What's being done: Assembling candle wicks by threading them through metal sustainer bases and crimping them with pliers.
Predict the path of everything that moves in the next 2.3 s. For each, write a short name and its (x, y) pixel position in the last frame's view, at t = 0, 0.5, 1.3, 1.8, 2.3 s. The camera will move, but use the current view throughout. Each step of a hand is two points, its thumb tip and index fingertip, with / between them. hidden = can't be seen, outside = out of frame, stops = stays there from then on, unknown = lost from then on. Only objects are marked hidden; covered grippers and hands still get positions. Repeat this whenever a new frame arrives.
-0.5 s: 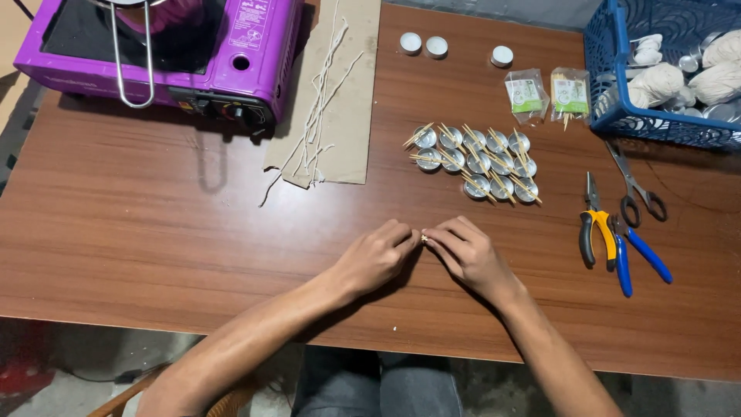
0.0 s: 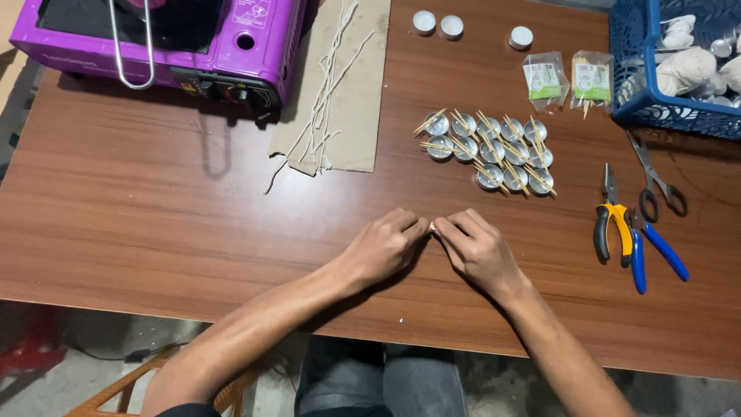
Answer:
right hand: (438, 228)/(435, 226) (438, 233)/(433, 230) (439, 225)/(436, 225) (436, 230)/(431, 225) (629, 217)/(632, 207)

